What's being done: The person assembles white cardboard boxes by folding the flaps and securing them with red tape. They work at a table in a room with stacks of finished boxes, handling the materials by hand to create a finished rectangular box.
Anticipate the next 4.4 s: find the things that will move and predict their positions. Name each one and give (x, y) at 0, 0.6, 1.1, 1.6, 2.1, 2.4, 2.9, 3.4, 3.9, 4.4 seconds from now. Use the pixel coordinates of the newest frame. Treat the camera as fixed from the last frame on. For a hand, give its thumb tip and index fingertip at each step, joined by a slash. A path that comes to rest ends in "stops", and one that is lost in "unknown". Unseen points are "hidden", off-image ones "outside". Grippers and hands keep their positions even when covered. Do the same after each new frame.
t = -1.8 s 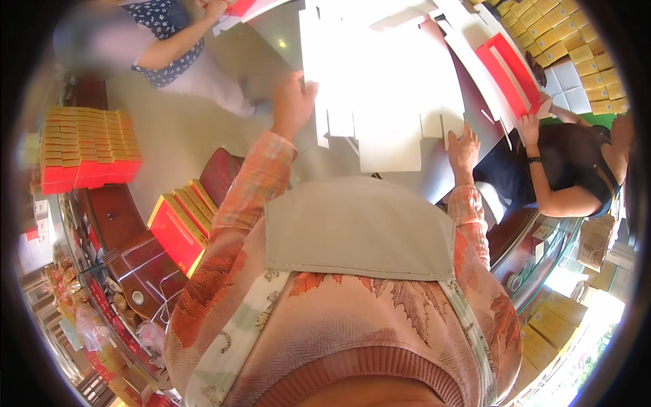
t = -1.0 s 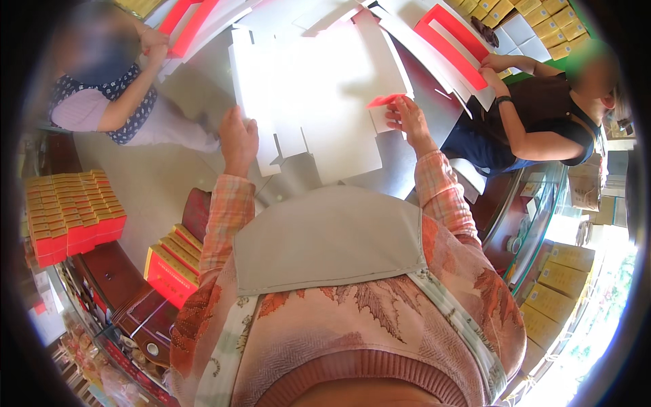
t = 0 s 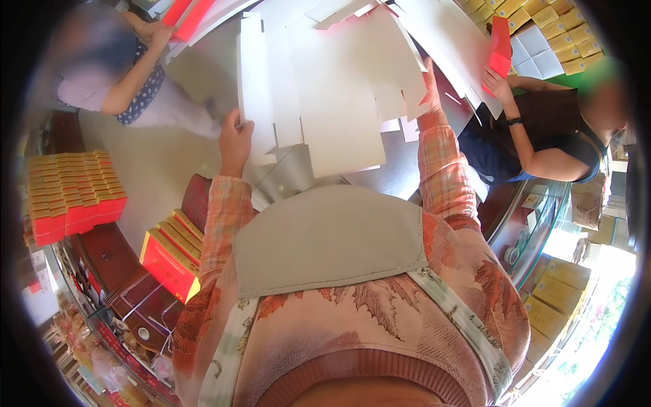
left hand: (250, 121)/(237, 109) (258, 109)/(255, 101) (294, 125)/(287, 116) (284, 138)/(293, 122) (282, 106)/(280, 94) (298, 107)/(300, 100) (307, 121)/(310, 118) (302, 120)/(308, 116) (308, 129)/(319, 119) (302, 140)/(318, 121)
right hand: (424, 57)/(395, 58) (369, 98)/(376, 94) (381, 124)/(376, 109) (406, 152)/(376, 121) (388, 122)/(377, 105) (359, 100)/(370, 93) (350, 106)/(358, 108) (354, 107)/(360, 108) (351, 120)/(346, 120) (350, 122)/(346, 120)

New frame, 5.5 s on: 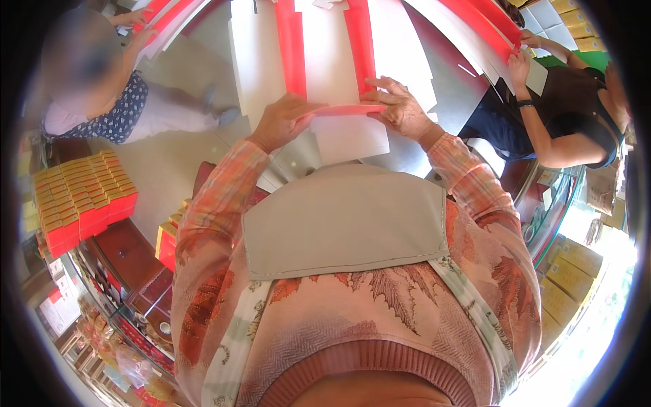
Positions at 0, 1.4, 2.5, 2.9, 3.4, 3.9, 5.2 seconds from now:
red and white cardboard box blank: (328, 53) (328, 61) (334, 64) (335, 66) (331, 65) (331, 65) (331, 73)
left hand: (311, 116)/(323, 106) (325, 115)/(323, 99) (335, 147)/(338, 128) (317, 134)/(323, 108) (305, 122)/(320, 96) (274, 83)/(301, 49) (322, 142)/(323, 132)
right hand: (376, 113)/(368, 109) (363, 122)/(362, 102) (366, 126)/(359, 126) (369, 127)/(352, 127) (367, 128)/(353, 128) (368, 127)/(350, 127) (357, 148)/(339, 133)

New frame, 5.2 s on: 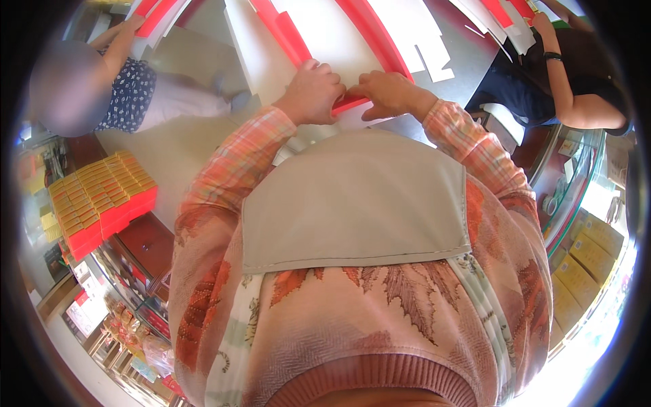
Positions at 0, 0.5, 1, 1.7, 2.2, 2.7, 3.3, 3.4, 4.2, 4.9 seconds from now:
red and white cardboard box blank: (334, 41) (329, 43) (328, 44) (329, 42) (340, 47) (347, 49) (348, 50) (349, 48) (327, 33) (317, 33)
left hand: (333, 110)/(333, 101) (330, 119)/(322, 110) (331, 117)/(330, 107) (290, 118)/(286, 107) (301, 118)/(297, 98) (302, 114)/(305, 91) (304, 116)/(302, 100) (305, 115)/(302, 100) (309, 76)/(316, 65) (310, 91)/(309, 85)
right hand: (369, 114)/(349, 100) (366, 119)/(345, 104) (359, 115)/(339, 106) (357, 70)/(354, 71) (385, 85)/(378, 60) (328, 122)/(315, 105) (344, 116)/(321, 98) (346, 113)/(325, 95) (384, 42)/(371, 36) (376, 51)/(379, 44)

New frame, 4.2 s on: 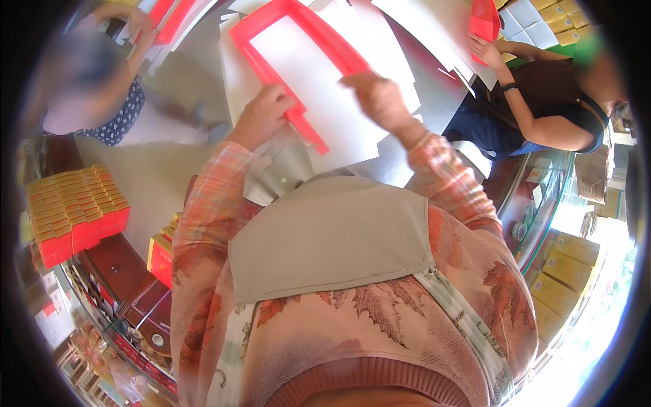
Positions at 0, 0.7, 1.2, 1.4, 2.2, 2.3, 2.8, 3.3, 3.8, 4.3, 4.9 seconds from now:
red and white cardboard box blank: (303, 76) (294, 75) (288, 66) (287, 67) (288, 71) (288, 67) (290, 68) (304, 87) (299, 76) (296, 74) (295, 79)
left hand: (282, 118)/(290, 107) (282, 132)/(282, 127) (292, 115)/(287, 114) (291, 117)/(290, 110) (278, 136)/(288, 114) (281, 129)/(288, 111) (281, 127)/(286, 116) (289, 146)/(292, 141) (295, 130)/(278, 103) (294, 130)/(293, 106) (305, 141)/(294, 141)
right hand: (355, 88)/(343, 82) (347, 95)/(351, 89) (328, 96)/(333, 93) (333, 99)/(333, 99) (339, 100)/(330, 97) (340, 99)/(328, 95) (355, 113)/(323, 109) (352, 135)/(340, 130) (341, 115)/(346, 101) (338, 128)/(335, 112) (332, 128)/(334, 127)

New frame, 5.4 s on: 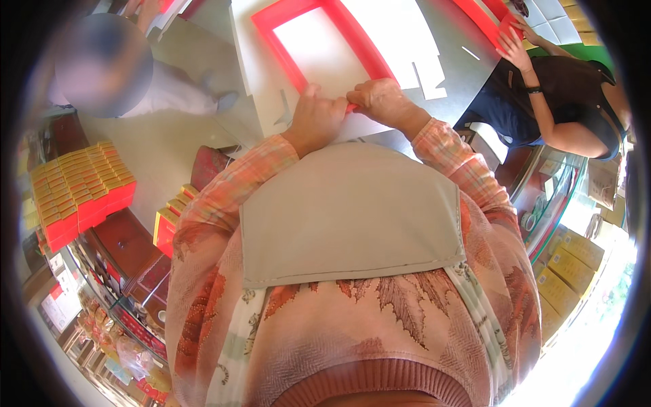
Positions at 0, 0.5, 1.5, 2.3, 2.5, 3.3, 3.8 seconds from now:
red and white cardboard box blank: (321, 51) (329, 56) (323, 57) (342, 54) (329, 54) (338, 52) (345, 52)
left hand: (344, 110)/(336, 111) (302, 119)/(315, 92) (320, 130)/(321, 115) (305, 119)/(310, 112) (278, 101)/(284, 89) (310, 109)/(312, 109) (316, 106)/(319, 105)
right hand: (358, 104)/(356, 104) (359, 106)/(343, 108) (359, 117)/(336, 116) (345, 136)/(330, 121) (366, 109)/(348, 85) (370, 93)/(358, 80) (358, 123)/(331, 114)

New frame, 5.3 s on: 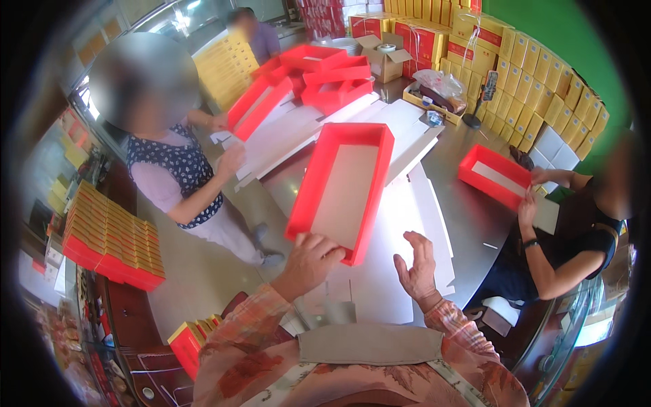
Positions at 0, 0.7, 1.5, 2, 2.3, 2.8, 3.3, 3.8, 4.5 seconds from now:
red and white cardboard box blank: (343, 190) (311, 54) hidden hidden hidden hidden hidden hidden hidden
red and white cardboard box blank: (374, 267) (374, 267) (374, 267) (367, 252) (373, 251) (376, 256) (376, 257) (374, 253) (372, 247)
left hand: (334, 258)/(340, 253) (316, 78)/(320, 70) (294, 236)/(287, 226) (307, 259)/(296, 264) (321, 259)/(313, 243) (348, 267)/(341, 249) (332, 268)/(322, 242) (301, 262)/(294, 241) (339, 256)/(332, 240)
right hand: (392, 261)/(404, 237) (381, 276)/(383, 257) (379, 272)/(381, 254) (432, 257)/(449, 238) (447, 255)/(452, 244) (446, 262)/(453, 246) (440, 265)/(449, 247) (444, 254)/(448, 246) (440, 251)/(447, 241)

